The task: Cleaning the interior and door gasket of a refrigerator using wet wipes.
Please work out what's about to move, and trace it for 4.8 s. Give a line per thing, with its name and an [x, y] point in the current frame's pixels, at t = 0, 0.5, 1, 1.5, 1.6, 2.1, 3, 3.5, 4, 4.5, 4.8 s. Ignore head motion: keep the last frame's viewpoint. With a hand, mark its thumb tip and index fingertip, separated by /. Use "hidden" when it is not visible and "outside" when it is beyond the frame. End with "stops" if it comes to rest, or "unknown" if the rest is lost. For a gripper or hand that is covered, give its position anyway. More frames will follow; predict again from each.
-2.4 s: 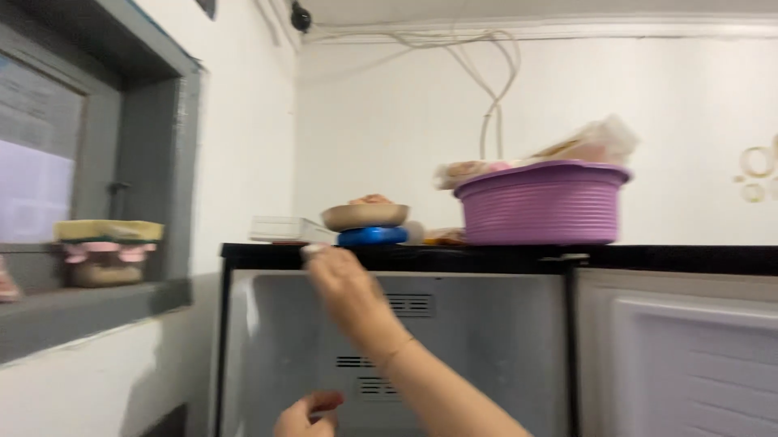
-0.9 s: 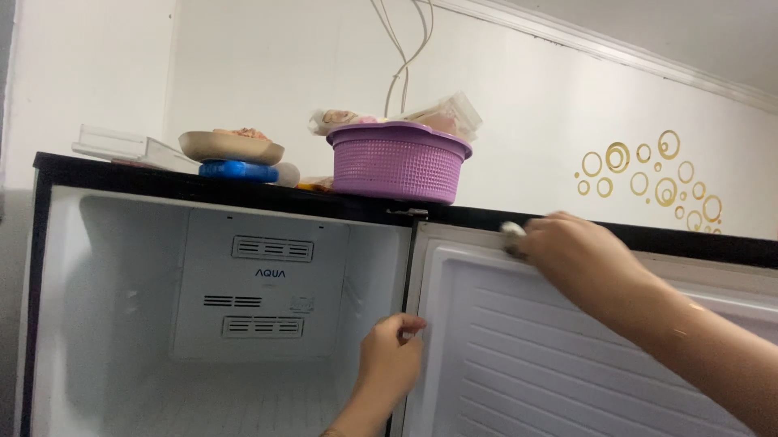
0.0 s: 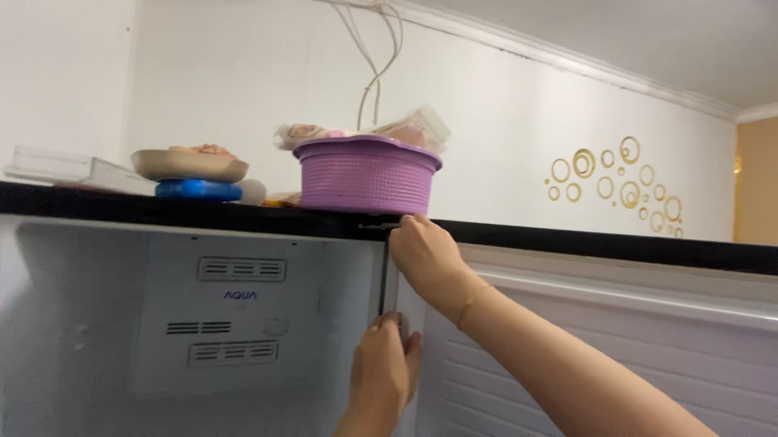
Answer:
crumpled white wet wipe: [535, 245] [559, 247] outside [640, 268] [577, 263] [674, 263] outside outside outside outside outside
left hand: [413, 336]/[399, 327] [414, 324]/[400, 312] [409, 334]/[387, 319] [405, 333]/[385, 320] [403, 333]/[385, 319] [402, 326]/[388, 314] [522, 332]/[513, 277] outside outside outside outside
right hand: [409, 251]/[409, 251] [574, 260]/[577, 258] outside [657, 263]/[652, 269] [593, 256]/[590, 262] [425, 239]/[425, 242] outside outside outside outside outside

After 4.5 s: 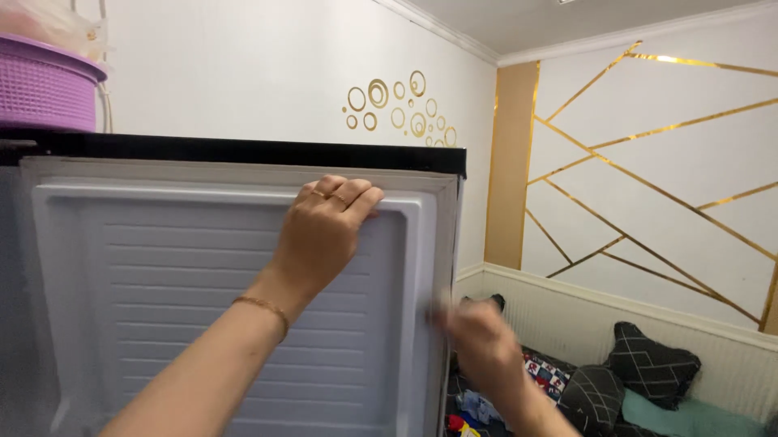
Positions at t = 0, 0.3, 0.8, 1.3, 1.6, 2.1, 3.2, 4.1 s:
crumpled white wet wipe: [438, 310] [426, 382] [426, 221] [434, 308] [317, 227] [241, 232] [135, 230] [70, 297]
left hand: [367, 206]/[375, 193] [356, 204]/[375, 191] [347, 210]/[368, 194] [314, 213]/[345, 191] [251, 271]/[264, 244] [258, 288]/[249, 239] [188, 268]/[163, 229] [147, 313]/[111, 285]
right hand: [449, 329]/[436, 323] [442, 373]/[431, 367] [437, 243]/[430, 233] [433, 329]/[433, 317] [323, 248]/[322, 229] [417, 241]/[420, 218] [482, 227]/[459, 237] [479, 225]/[460, 234]

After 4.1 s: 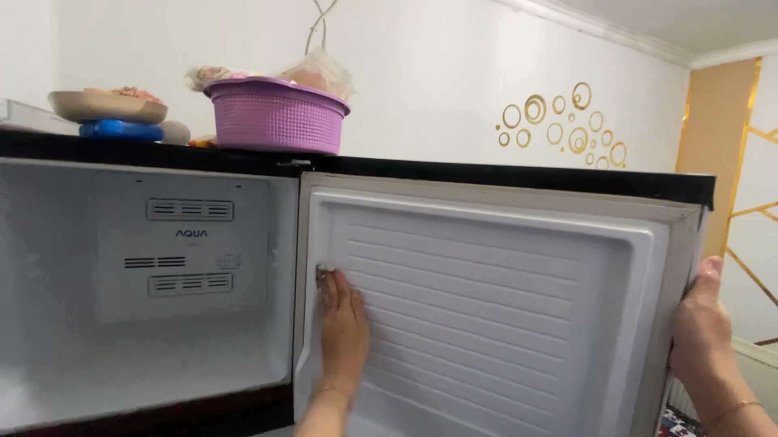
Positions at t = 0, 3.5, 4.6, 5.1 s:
crumpled white wet wipe: [325, 273] outside outside [340, 394]
left hand: [368, 295]/[347, 269] outside outside [324, 417]/[338, 409]

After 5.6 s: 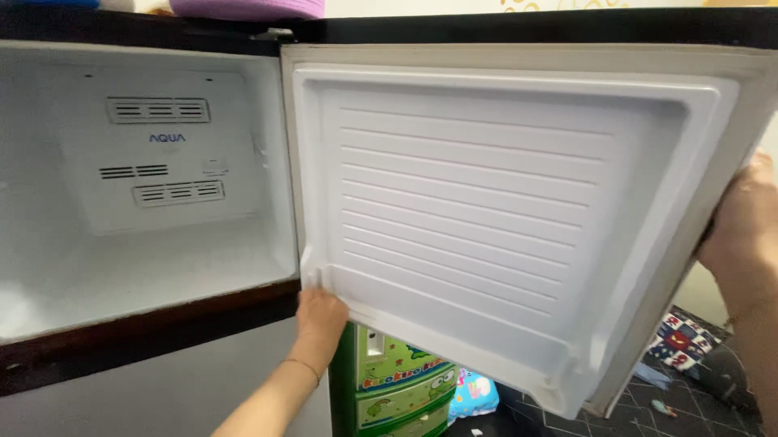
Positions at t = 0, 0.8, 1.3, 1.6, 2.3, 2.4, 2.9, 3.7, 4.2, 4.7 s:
crumpled white wet wipe: [383, 297] [487, 308] [550, 308] [540, 341] [444, 358] [434, 360] [380, 343] [302, 318] [299, 266] hidden
left hand: [330, 309]/[328, 309] [487, 296]/[486, 295] [498, 272]/[496, 251] [476, 206]/[476, 155] [317, 275]/[305, 263] [317, 276]/[306, 264] [318, 277]/[310, 264] [302, 278]/[297, 276] [298, 273]/[301, 279] [303, 281]/[302, 278]
right hand: [777, 155]/[722, 159] [583, 272]/[597, 237] [558, 326]/[547, 291] [555, 356]/[547, 337] [483, 385]/[474, 363] [451, 370]/[444, 358] [525, 400]/[533, 384] [312, 327]/[304, 316] [318, 270]/[311, 268] [407, 327]/[397, 301]

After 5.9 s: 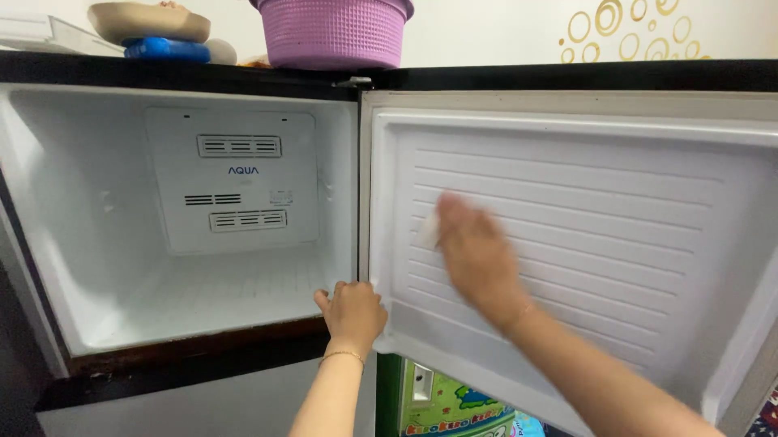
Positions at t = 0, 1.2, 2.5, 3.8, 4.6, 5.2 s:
crumpled white wet wipe: [429, 231] [672, 185] [770, 166] [691, 105] outside [609, 114]
right hand: [447, 249]/[441, 213] [648, 221]/[692, 163] outside [758, 107]/[717, 103] outside [639, 105]/[629, 105]

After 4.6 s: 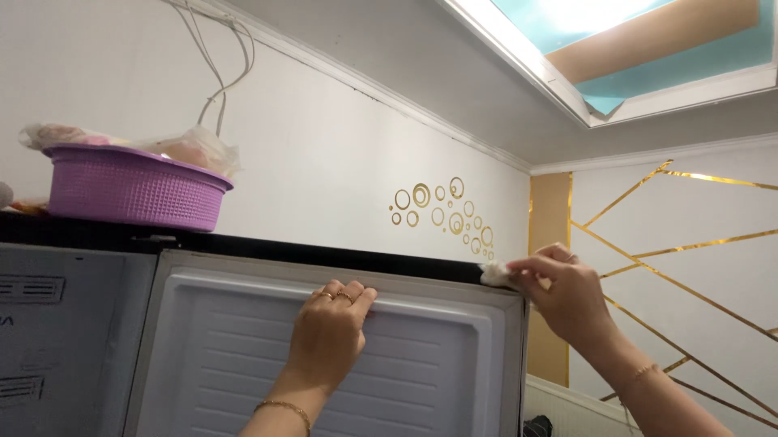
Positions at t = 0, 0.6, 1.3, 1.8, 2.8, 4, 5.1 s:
crumpled white wet wipe: [495, 274] [365, 278] [191, 250] [200, 247] [455, 281] [140, 255] hidden
right hand: [514, 276]/[509, 270] [383, 273]/[377, 272] [202, 245]/[209, 250] [212, 250]/[219, 260] [464, 285]/[458, 285] [156, 258]/[155, 263] unknown

